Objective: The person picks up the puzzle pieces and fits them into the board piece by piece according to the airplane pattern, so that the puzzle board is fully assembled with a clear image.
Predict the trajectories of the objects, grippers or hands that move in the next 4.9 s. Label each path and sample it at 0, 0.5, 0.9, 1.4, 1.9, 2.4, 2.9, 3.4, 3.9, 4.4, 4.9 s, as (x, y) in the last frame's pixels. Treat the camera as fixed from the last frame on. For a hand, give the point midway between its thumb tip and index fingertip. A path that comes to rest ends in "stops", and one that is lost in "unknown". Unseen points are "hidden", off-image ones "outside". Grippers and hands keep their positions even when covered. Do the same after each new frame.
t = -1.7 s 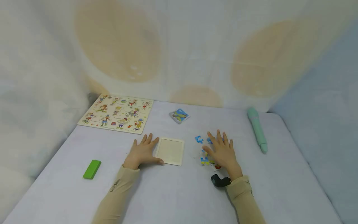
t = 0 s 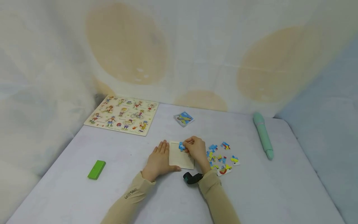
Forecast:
blue sky corner puzzle piece: (182, 147) (173, 148) stops
blue sky edge puzzle piece: (213, 148) (213, 148) (213, 148) (214, 148) (214, 147) (215, 144) (202, 143) (184, 147) stops
right hand: (184, 143) (176, 142) (175, 142) (202, 137) (213, 146) (212, 144) (205, 141) (189, 145) (185, 147) (185, 148) (189, 141)

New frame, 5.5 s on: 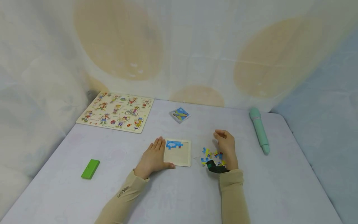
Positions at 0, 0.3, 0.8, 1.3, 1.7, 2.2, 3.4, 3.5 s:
red airplane tail puzzle piece: (222, 140) (222, 140) (223, 141) (222, 140) (219, 141) (197, 143) (185, 146) (185, 146)
right hand: (215, 132) (223, 137) (222, 139) (221, 139) (220, 137) (198, 138) (186, 141) (186, 141)

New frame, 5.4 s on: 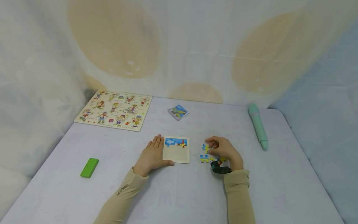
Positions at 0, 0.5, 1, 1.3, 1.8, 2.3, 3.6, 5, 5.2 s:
yellow airplane body puzzle piece: (205, 148) (207, 148) (203, 144) (187, 148) (175, 150) stops
blue and yellow edge puzzle piece: (205, 158) (205, 158) (205, 158) (205, 158) (205, 158) (205, 158) (205, 158) (194, 142) (194, 140)
right hand: (208, 147) (210, 150) (205, 141) (190, 143) (178, 145) (177, 146) (202, 148) (195, 142) (195, 140)

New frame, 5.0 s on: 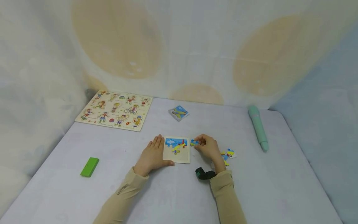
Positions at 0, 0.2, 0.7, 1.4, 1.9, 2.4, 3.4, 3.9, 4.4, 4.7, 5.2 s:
blue and yellow edge puzzle piece: (195, 143) (195, 141) (183, 142) (169, 149) stops
yellow wingtip corner puzzle piece: (231, 153) (231, 153) (231, 153) (231, 153) (231, 153) (231, 153) (233, 150) (230, 147) (229, 146) (225, 143) (201, 146)
right hand: (196, 143) (196, 141) (187, 141) (174, 147) (174, 147) (206, 138) (231, 151) (230, 146) (227, 146) (223, 143) (203, 143)

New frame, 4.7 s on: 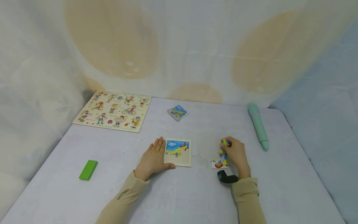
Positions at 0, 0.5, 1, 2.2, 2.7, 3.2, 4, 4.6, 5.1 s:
yellow wingtip corner puzzle piece: (225, 143) (201, 146) (186, 155) (185, 158) stops
blue puzzle piece with yellow tab: (223, 154) (223, 154) (223, 154) hidden (223, 155) (223, 150) (191, 150) (186, 151) (185, 151)
right hand: (223, 143) (203, 143) (187, 151) (198, 145) (227, 148) (224, 150) (195, 147) (188, 150) (187, 150)

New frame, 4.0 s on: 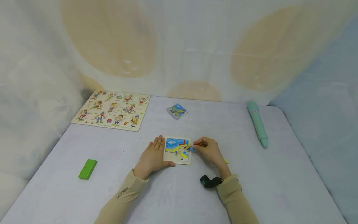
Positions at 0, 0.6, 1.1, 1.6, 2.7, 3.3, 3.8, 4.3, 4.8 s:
red propeller corner puzzle piece: (217, 163) (217, 163) (217, 163) (217, 163) (217, 163) (216, 162) (197, 142) (191, 142) (169, 157)
yellow and white edge puzzle piece: (224, 162) (224, 162) (224, 162) (224, 162) hidden (224, 161) (218, 157) (212, 152) (206, 148)
right hand: (195, 146) (187, 148) (186, 148) (186, 149) (208, 148) (218, 161) (200, 145) (194, 143) (173, 155)

